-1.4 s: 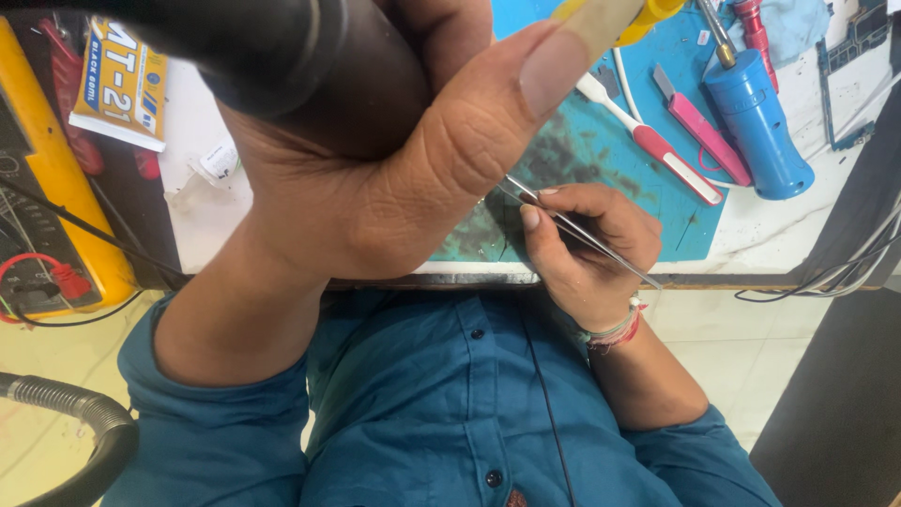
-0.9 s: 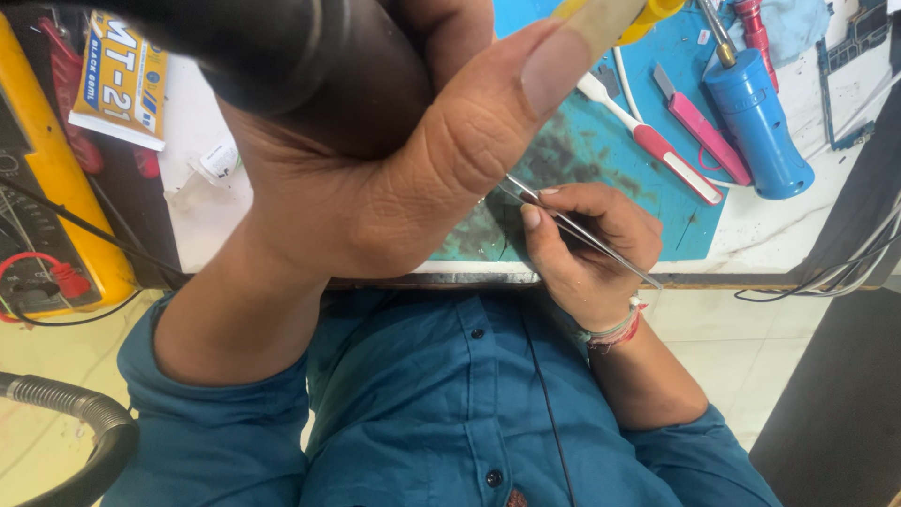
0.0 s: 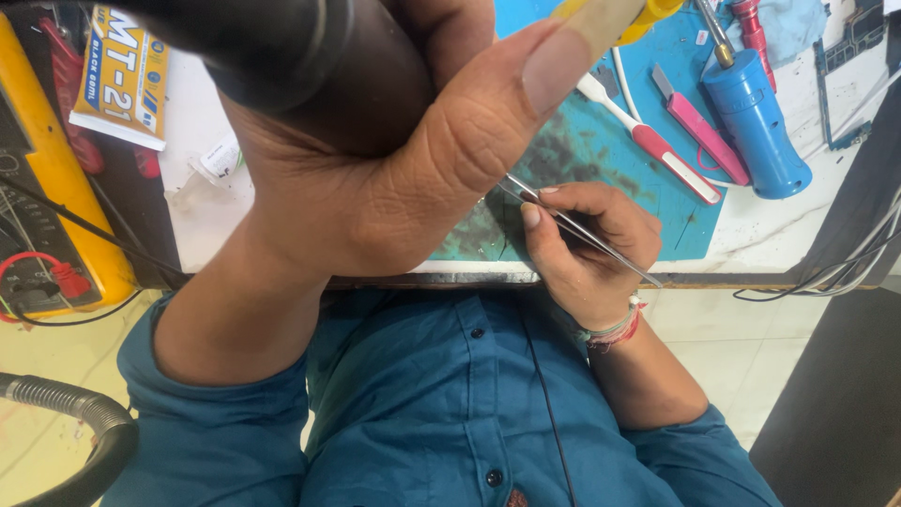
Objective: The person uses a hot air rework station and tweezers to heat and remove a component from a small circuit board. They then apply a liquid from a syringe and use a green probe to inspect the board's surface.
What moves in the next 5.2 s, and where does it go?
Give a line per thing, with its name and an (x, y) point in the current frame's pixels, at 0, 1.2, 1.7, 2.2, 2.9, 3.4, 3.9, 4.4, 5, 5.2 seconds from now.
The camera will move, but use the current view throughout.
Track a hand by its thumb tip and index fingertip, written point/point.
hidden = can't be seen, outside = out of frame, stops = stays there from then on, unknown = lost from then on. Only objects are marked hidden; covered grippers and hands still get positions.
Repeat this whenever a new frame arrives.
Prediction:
black and yellow hot air gun: (321, 70) (319, 73) (305, 72) (327, 62) (321, 60) (302, 61) (269, 59) (255, 58) (235, 76) (210, 177)
metal tweezers: (577, 231) (577, 232) (581, 227) (576, 220) (576, 220) (577, 219) (577, 218) (579, 217) (576, 217) (568, 210)
left hand: (541, 52)/(485, 106) (541, 77)/(494, 86) (535, 69)/(495, 90) (524, 61)/(482, 82) (511, 75)/(483, 78) (493, 83)/(477, 76) (472, 112)/(462, 88) (473, 117)/(476, 100) (449, 106)/(444, 85) (339, 131)/(340, 182)

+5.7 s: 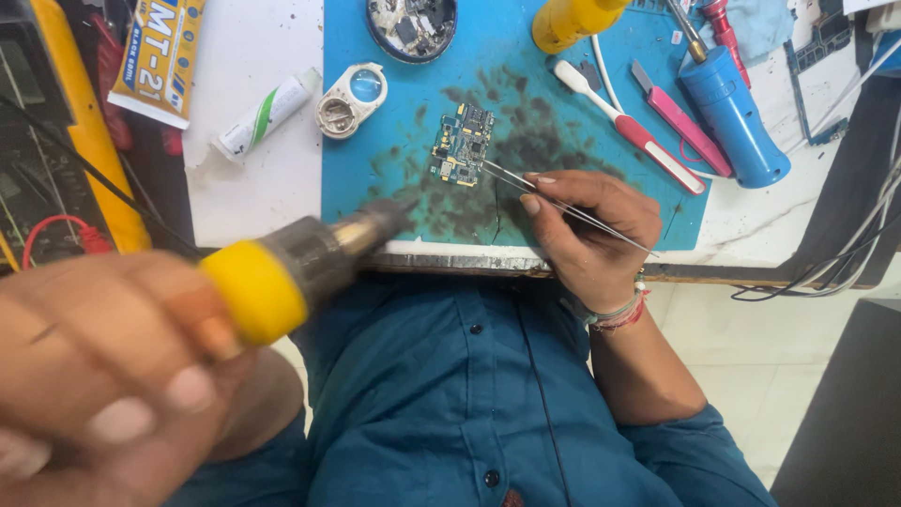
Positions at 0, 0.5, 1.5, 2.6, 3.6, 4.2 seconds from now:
metal tweezers: (567, 208) (570, 203) (592, 198) (566, 223) (589, 197) (569, 209)
left hand: (26, 428)/(66, 404) outside (401, 222)/(370, 151) (487, 193)/(455, 144) (481, 195)/(450, 166) (485, 193)/(450, 166)
right hand: (531, 200)/(542, 184) (534, 192)/(547, 175) (559, 180)/(573, 163) (535, 198)/(549, 187) (560, 177)/(578, 161) (537, 190)/(550, 176)

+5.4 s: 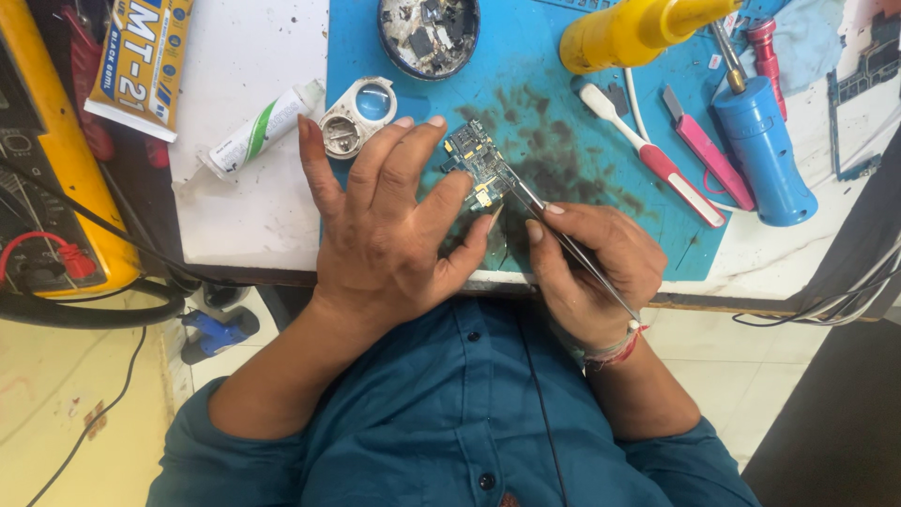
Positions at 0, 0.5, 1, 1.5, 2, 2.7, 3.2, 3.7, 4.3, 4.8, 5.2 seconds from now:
metal tweezers: (570, 246) (570, 246) (569, 248) (588, 235) (585, 230) (579, 234) (583, 231) (575, 240) (569, 240) (591, 230) (587, 227)
syringe with white and green label: (260, 131) (260, 131) (260, 131) (260, 131) (260, 131) (260, 131) (358, 193) (392, 194) (397, 194) (367, 171) (325, 131)
white folding magnifier loupe: (359, 118) (359, 118) (359, 118) (359, 118) (359, 118) (359, 118) (359, 118) (359, 118) (359, 118) (359, 118) (323, 78)
left hand: (482, 218)/(449, 194) (481, 217)/(450, 192) (477, 216)/(451, 185) (473, 215)/(453, 181) (462, 209)/(452, 182) (308, 145)/(247, 85) (353, 200)/(336, 166) (386, 204)/(387, 173) (390, 206)/(395, 174) (373, 190)/(364, 149) (342, 171)/(303, 125)
right hand: (536, 221)/(552, 211) (534, 220)/(550, 209) (534, 221)/(547, 210) (562, 216)/(580, 203) (556, 212)/(577, 195) (550, 213)/(569, 197) (556, 228)/(573, 201) (544, 236)/(553, 215) (536, 239)/(544, 215) (567, 229)/(578, 201) (557, 214)/(567, 193)

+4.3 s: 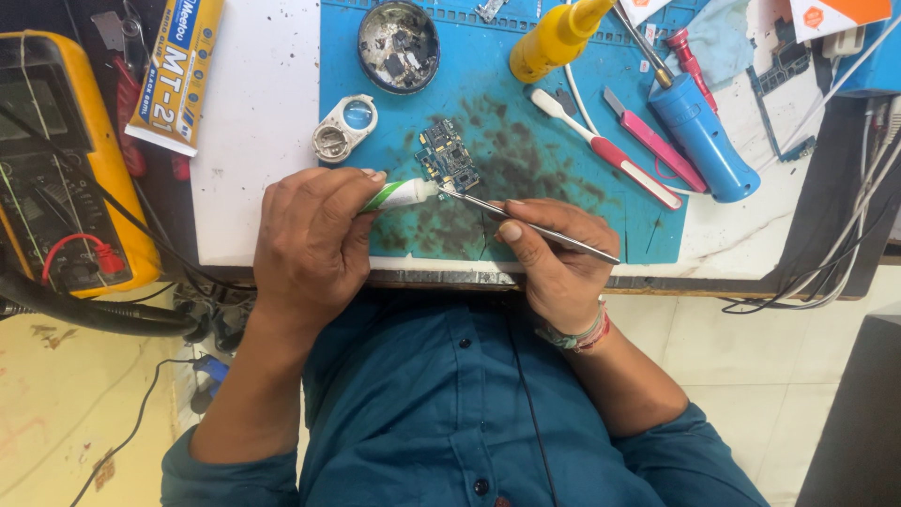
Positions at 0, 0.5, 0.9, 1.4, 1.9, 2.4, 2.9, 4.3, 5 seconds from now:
metal tweezers: (534, 227) (554, 216) (552, 215) (544, 217) (543, 220) (543, 221) stops
syringe with white and green label: (380, 196) (354, 180) (316, 149) stops
white folding magnifier loupe: (345, 128) (345, 128) (314, 103) stops
left hand: (375, 208)/(376, 177) (360, 195)/(350, 158) (333, 180)/(299, 141) (452, 209)/(423, 180) stops
right hand: (505, 228)/(510, 206) (532, 218)/(538, 193) (522, 206)/(528, 187) (512, 209)/(518, 187) (509, 208)/(517, 189) (511, 208)/(516, 192) (509, 210)/(512, 193) stops

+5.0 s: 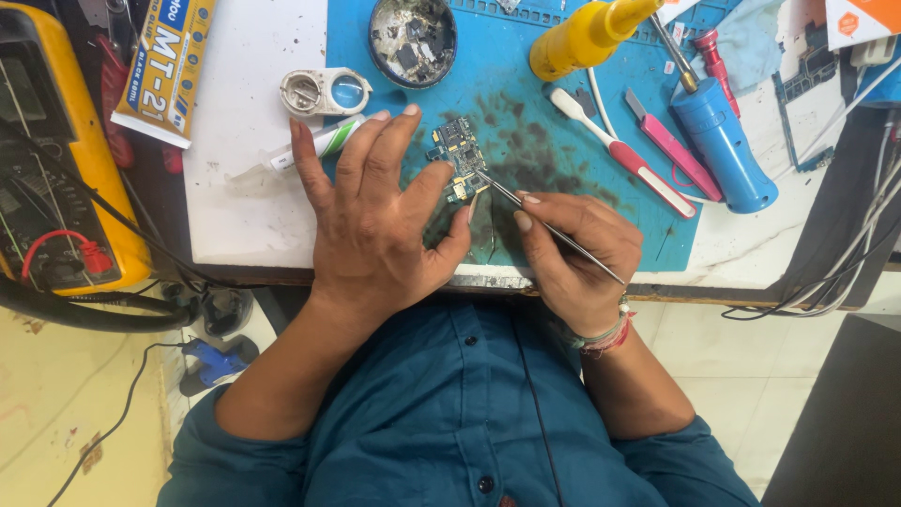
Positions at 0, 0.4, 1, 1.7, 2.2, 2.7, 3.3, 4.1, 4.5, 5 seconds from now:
metal tweezers: (552, 227) (553, 229) (592, 213) (628, 134) stops
left hand: (467, 209)/(440, 175) (467, 209)/(440, 175) (463, 212)/(440, 174) (464, 217)/(443, 179) (462, 218)/(441, 188) (459, 220)/(435, 194) (461, 218)/(436, 194) (461, 218)/(439, 195) (461, 218)/(441, 195) (463, 218)/(439, 202)
right hand: (523, 215)/(528, 201) (524, 215)/(529, 202) (577, 208)/(593, 187) (697, 196)/(758, 166) unknown

